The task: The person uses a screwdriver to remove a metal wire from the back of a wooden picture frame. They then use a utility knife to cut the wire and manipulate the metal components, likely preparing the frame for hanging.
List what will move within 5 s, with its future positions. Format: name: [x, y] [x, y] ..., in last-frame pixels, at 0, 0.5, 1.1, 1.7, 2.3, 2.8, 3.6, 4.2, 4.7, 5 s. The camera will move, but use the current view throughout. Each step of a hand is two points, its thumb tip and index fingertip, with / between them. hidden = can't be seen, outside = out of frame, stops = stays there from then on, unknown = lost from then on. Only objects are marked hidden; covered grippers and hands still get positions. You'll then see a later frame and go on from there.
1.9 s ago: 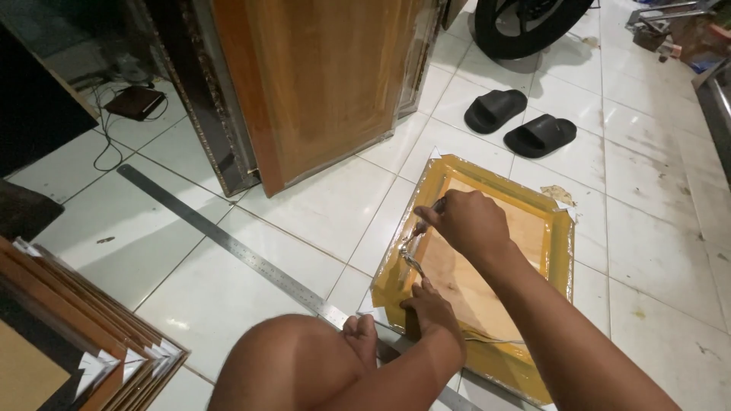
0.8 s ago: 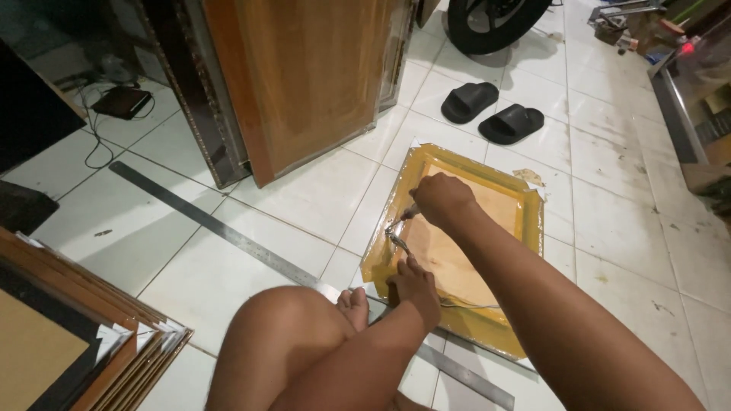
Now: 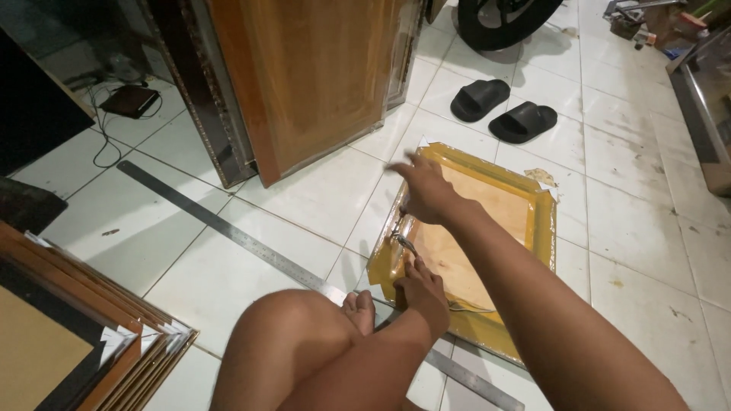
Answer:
right hand: [400, 207]/[391, 182] [409, 190]/[427, 200] [400, 210]/[386, 161] [401, 208]/[416, 197] [381, 218]/[384, 148] [408, 204]/[409, 194] [403, 189]/[420, 207] [410, 201]/[374, 183] [415, 204]/[416, 198] [408, 210]/[401, 204]

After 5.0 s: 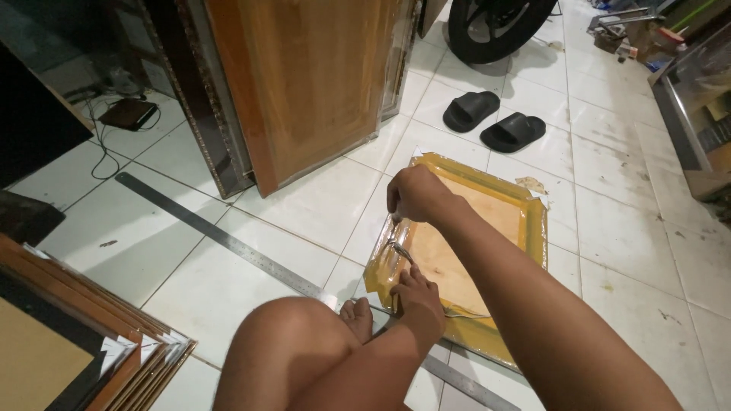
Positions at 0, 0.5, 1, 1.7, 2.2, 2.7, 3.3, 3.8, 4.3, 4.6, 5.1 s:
right hand: [404, 219]/[397, 214] [380, 194]/[405, 172] [402, 210]/[401, 203] [403, 225]/[419, 205] [408, 212]/[389, 204] [403, 226]/[426, 208] [401, 222]/[384, 159] [408, 216]/[420, 207] [398, 219]/[377, 188] [386, 199]/[393, 181] [404, 218]/[391, 224]

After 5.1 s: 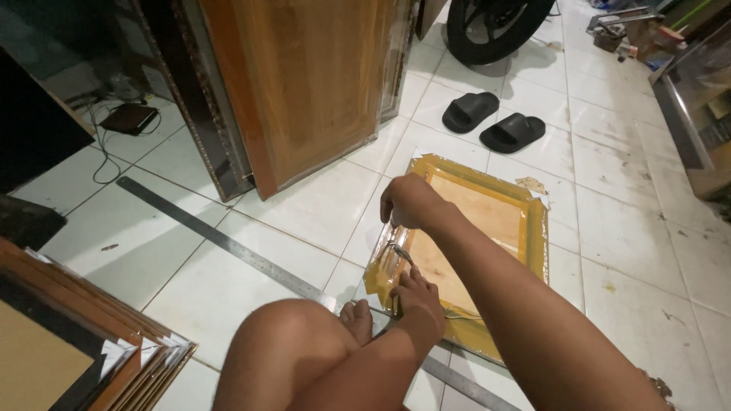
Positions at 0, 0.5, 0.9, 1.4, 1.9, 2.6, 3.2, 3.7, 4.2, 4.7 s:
red and gray screwdriver: [395, 225] [398, 225] [398, 220] [421, 228] [412, 221] [380, 218] [414, 211] [624, 324] [672, 410] outside
hanging wire with metal hangers: [412, 265] [412, 264] [412, 264] [406, 257] [438, 307] [440, 308] [443, 307] [473, 316] stops
left hand: [438, 316]/[427, 281] [434, 313]/[427, 280] [434, 317]/[426, 282] [435, 301]/[425, 274] [422, 291]/[412, 255] [421, 298]/[414, 260] [423, 293]/[414, 257] [457, 345]/[464, 295] [454, 351]/[463, 311] [448, 347]/[460, 309]
right hand: [404, 218]/[390, 224] [377, 192]/[405, 179] [404, 221]/[402, 214] [429, 229]/[440, 230] [403, 235]/[411, 236] [389, 234]/[395, 232] [411, 232]/[419, 229] [601, 339]/[606, 338] outside outside

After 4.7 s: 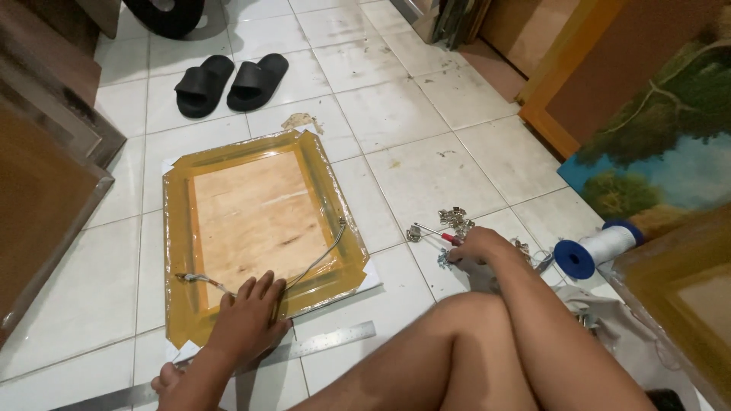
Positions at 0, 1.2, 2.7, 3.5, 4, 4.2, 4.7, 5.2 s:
red and gray screwdriver: [453, 240] [344, 295] stops
hanging wire with metal hangers: [291, 283] [293, 267] [288, 259] [303, 259] [228, 255] [274, 276] [276, 255] [278, 256]
left hand: [289, 322]/[282, 281] [276, 292]/[266, 293] [292, 269]/[296, 260] [296, 267]/[298, 284] [223, 249]/[224, 266] [234, 243]/[246, 263] [292, 270]/[297, 279] [295, 280]/[290, 286]
right hand: [450, 260]/[469, 258] [383, 279]/[396, 265] [286, 277]/[289, 283] [316, 256]/[320, 258] [354, 231]/[355, 240] [302, 246]/[298, 248] [299, 261]/[298, 263] [299, 258]/[299, 262]

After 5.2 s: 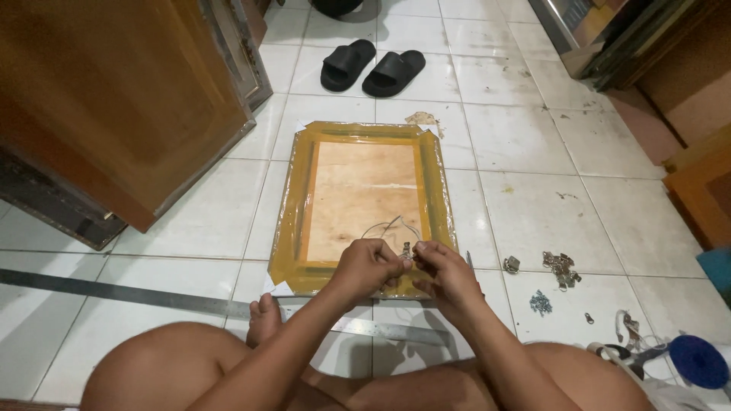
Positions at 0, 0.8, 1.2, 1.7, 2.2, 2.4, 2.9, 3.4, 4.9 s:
hanging wire with metal hangers: [396, 237] [396, 240] [399, 242] [400, 243] [412, 252] [408, 251] [405, 245] [394, 255] [416, 257]
left hand: [407, 265]/[399, 269] [394, 246]/[393, 262] [399, 246]/[395, 263] [405, 250]/[401, 265] [401, 260]/[399, 267] [408, 263]/[406, 254] [409, 253]/[412, 250] [398, 239]/[400, 247] [422, 269]/[406, 278]
right hand: [415, 247]/[411, 251] [409, 244]/[399, 244] [421, 239]/[417, 253] [419, 245]/[426, 260] [444, 239]/[459, 250] [428, 245]/[444, 258] [410, 253]/[407, 268] [404, 254]/[408, 267] [503, 225]/[508, 258]

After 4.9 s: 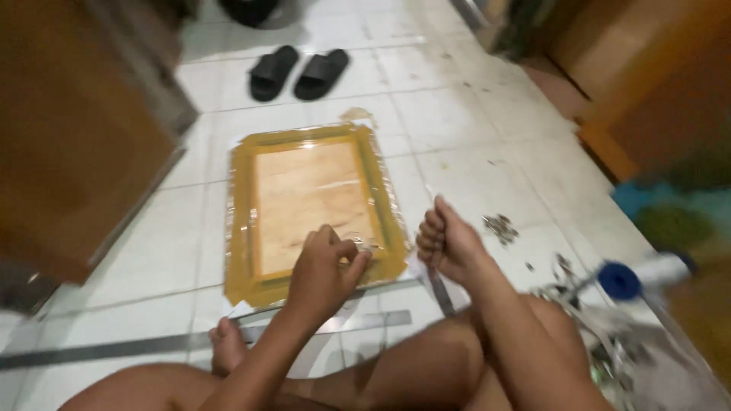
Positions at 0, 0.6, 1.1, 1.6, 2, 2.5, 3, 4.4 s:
hanging wire with metal hangers: [361, 247] [623, 339] [575, 409] outside outside [652, 336] [538, 284] [322, 234]
red utility knife: hidden hidden hidden outside [701, 401] [718, 385] [708, 334] [352, 214]
white cloth bag of hardware: [611, 348] [652, 372] [682, 386] [709, 393] [680, 370] [723, 409] outside hidden
left hand: [368, 257]/[355, 268] [637, 358]/[622, 329] [572, 381]/[565, 383] [606, 365]/[623, 335] [605, 376]/[612, 367] [646, 345]/[634, 333] [548, 240]/[527, 221] [332, 250]/[323, 215]
right hand: [435, 201]/[445, 230] [687, 350]/[671, 360] outside outside [672, 395]/[674, 401] [707, 392]/outside [691, 332]/[681, 337] [323, 220]/[329, 227]

